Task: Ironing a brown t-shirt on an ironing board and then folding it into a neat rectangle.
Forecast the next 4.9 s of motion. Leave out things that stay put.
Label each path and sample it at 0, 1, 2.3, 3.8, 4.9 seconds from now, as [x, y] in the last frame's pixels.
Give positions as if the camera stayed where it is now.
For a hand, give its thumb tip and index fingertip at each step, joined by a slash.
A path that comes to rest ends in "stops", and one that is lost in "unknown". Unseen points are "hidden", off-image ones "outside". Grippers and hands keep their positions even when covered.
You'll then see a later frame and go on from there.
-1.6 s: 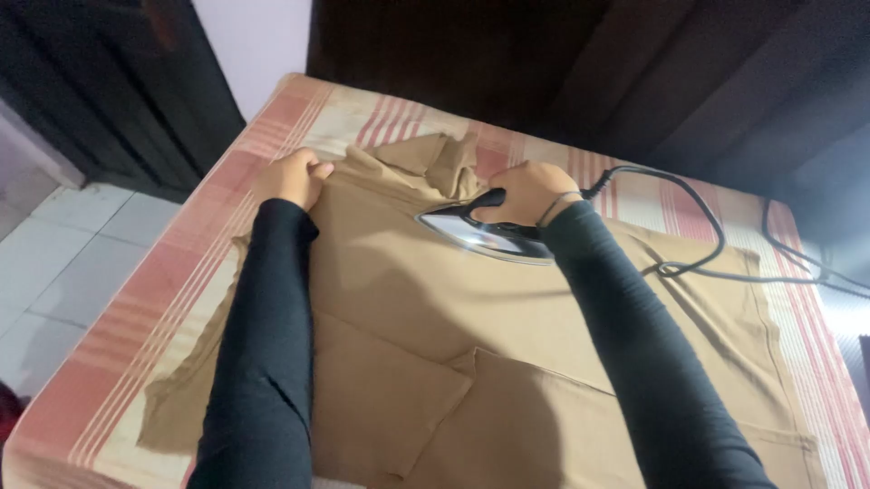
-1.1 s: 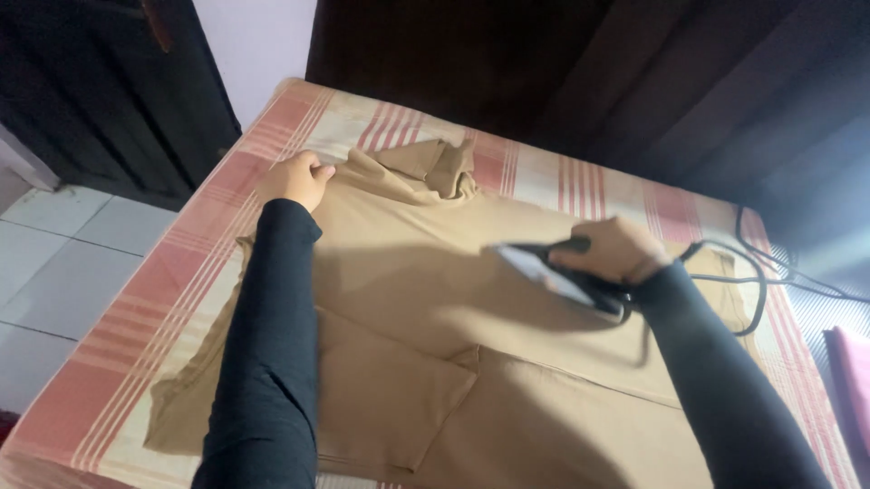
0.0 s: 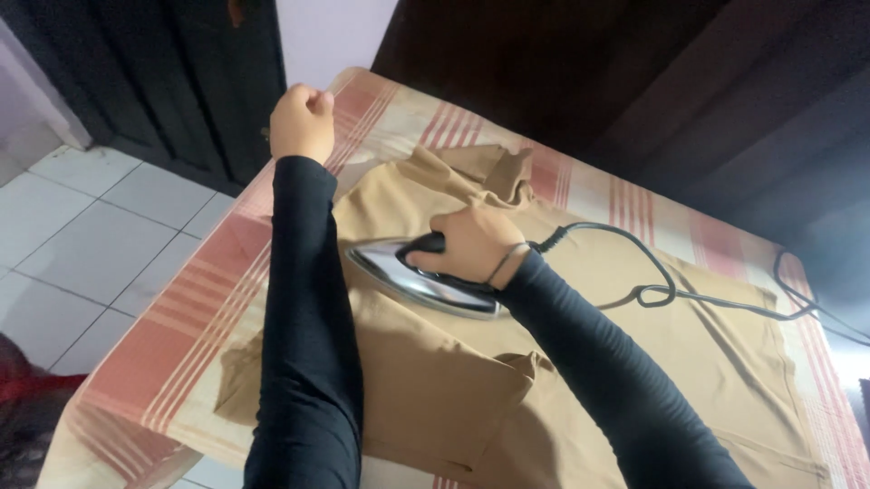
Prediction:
black and silver clothes iron: [427, 276] [567, 315] [743, 342] [758, 333] [759, 343]
left hand: [324, 94]/[320, 100] [483, 185]/[473, 192] [545, 246]/[529, 226] [565, 246]/[548, 224] [567, 243]/[556, 223]
right hand: [407, 255]/[445, 249] [552, 299]/[580, 283] [748, 311]/[770, 321] [767, 312]/[790, 312] [770, 317]/[793, 324]

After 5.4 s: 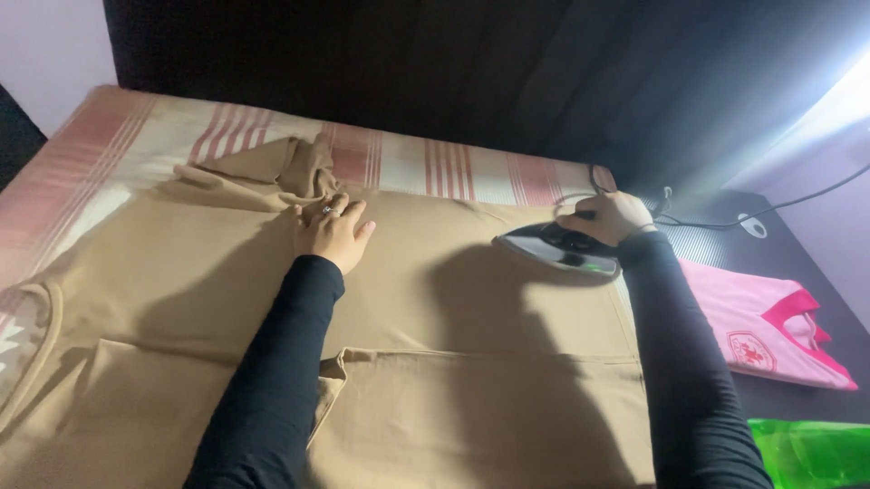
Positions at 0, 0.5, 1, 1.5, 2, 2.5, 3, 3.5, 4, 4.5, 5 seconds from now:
black and silver clothes iron: [560, 247] [508, 227] [496, 218] [400, 206] [517, 221] [574, 231] [407, 213] [505, 219] [617, 233] [610, 222] [584, 175]
left hand: [369, 222]/[363, 204] [368, 222]/[363, 203] [348, 200]/[344, 189] [317, 163]/[298, 146] [403, 221]/[393, 194] [384, 208]/[369, 187] [323, 164]/[298, 155] [395, 216]/[387, 192] [355, 193]/[349, 191] [342, 186]/[335, 186] [345, 186]/[339, 187]
right hand: [561, 226]/[577, 222] [510, 196]/[530, 196] [490, 189]/[511, 188] [383, 174]/[408, 167] [509, 194]/[527, 187] [570, 199]/[589, 206] [388, 185]/[422, 181] [498, 193]/[519, 189] [614, 208]/[631, 211] [604, 196]/[623, 195] [597, 147]/[621, 160]

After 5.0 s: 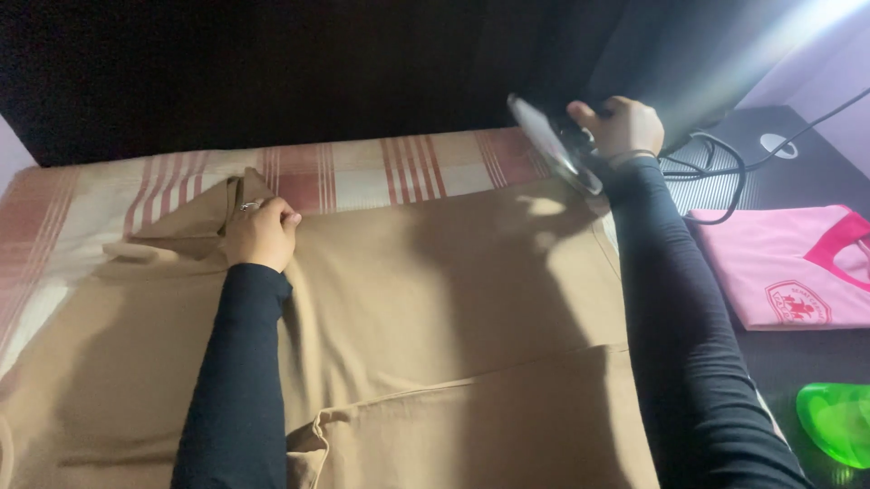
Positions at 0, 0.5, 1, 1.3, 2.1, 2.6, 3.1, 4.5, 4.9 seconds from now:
black and silver clothes iron: [560, 144] [614, 113] [616, 113] [616, 113] [599, 124] [566, 196] [569, 192] [517, 191] [515, 190]
right hand: [569, 108]/[602, 115] [649, 122]/[633, 135] [560, 165]/[558, 167] [519, 188]/[506, 182] [621, 133]/[638, 113] [555, 191]/[572, 170] [562, 184]/[571, 164] [503, 190]/[516, 161] [501, 186]/[515, 159]

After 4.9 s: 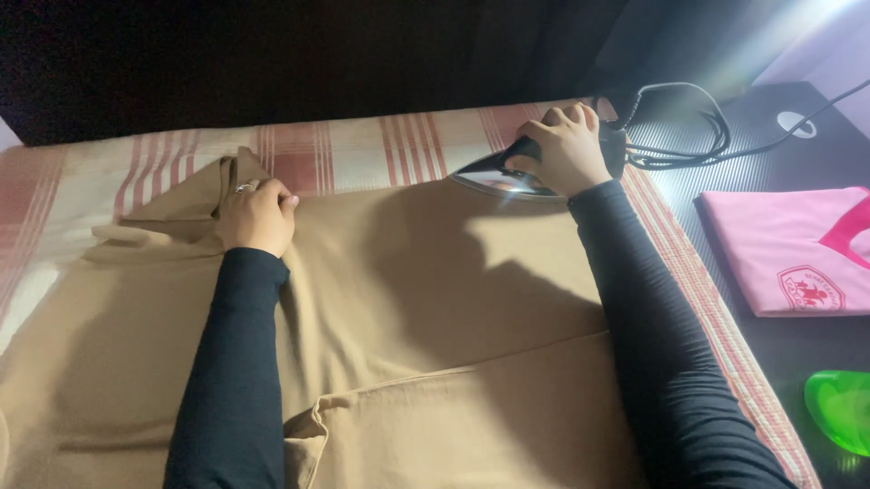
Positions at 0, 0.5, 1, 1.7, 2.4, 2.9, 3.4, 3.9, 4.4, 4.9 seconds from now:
black and silver clothes iron: [522, 168] [579, 163] [597, 165] [527, 184] [534, 314] [580, 198] [618, 264] [473, 275] [390, 361] [352, 254]
left hand: [291, 202]/[284, 203] [293, 203]/[286, 203] [294, 202]/[287, 203] [294, 202]/[287, 204] [222, 279]/[201, 247] [75, 285]/[50, 289] unknown
right hand: [507, 165]/[523, 136] [565, 151]/[586, 130] [589, 150]/[610, 129] [513, 185]/[521, 153] [526, 316]/[550, 280] [565, 176]/[600, 170] [610, 249]/[656, 240] [473, 258]/[487, 231] [379, 352]/[398, 315] [320, 228]/[357, 205]

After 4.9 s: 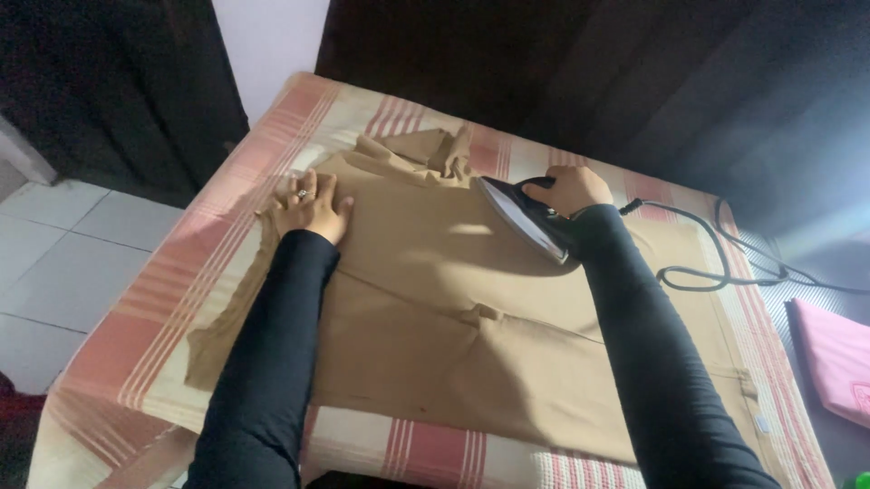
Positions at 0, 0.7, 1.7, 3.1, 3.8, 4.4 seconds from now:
black and silver clothes iron: [530, 217] [409, 206] [697, 271] [556, 198] [679, 237] [634, 305]
left hand: [347, 194]/[330, 175] [315, 182]/[290, 169] [372, 209]/[369, 186] stops
right hand: [525, 188]/[546, 186] [394, 176]/[420, 173] [720, 275]/[703, 247] [555, 168]/[572, 172] [684, 207]/[702, 218] [639, 287]/[667, 290]

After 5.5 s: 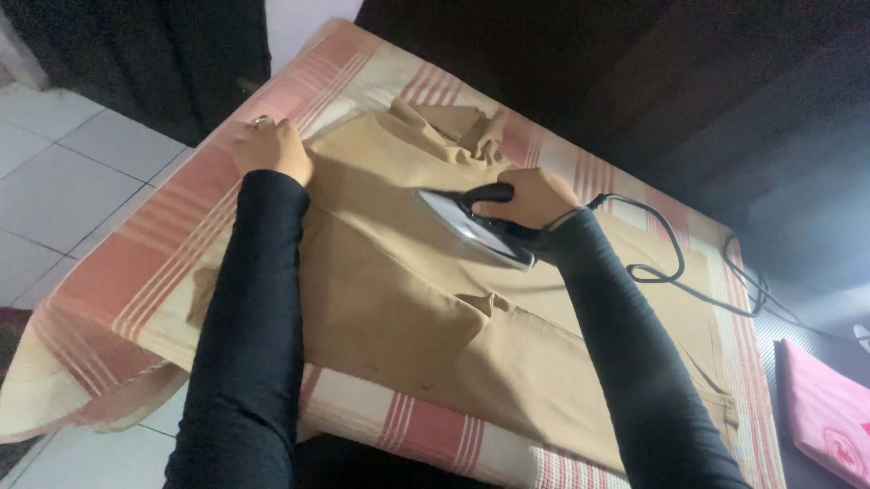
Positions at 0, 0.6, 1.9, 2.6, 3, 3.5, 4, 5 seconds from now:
black and silver clothes iron: [478, 224] [390, 179] [377, 211] [380, 172] [382, 152] [371, 162] [351, 182] [380, 184]
left hand: [304, 143]/[289, 134] [288, 136]/[276, 143] [281, 178]/[266, 170] [283, 145]/[264, 132] [274, 141]/[274, 141] [270, 140]/[274, 139] [268, 143]/[270, 139] [271, 146]/[267, 142]
right hand: [474, 210]/[505, 201] [378, 159]/[409, 150] [362, 202]/[396, 183] [368, 146]/[402, 141] [365, 114]/[407, 117] [350, 118]/[382, 108] [328, 148]/[359, 122] [348, 144]/[391, 149]

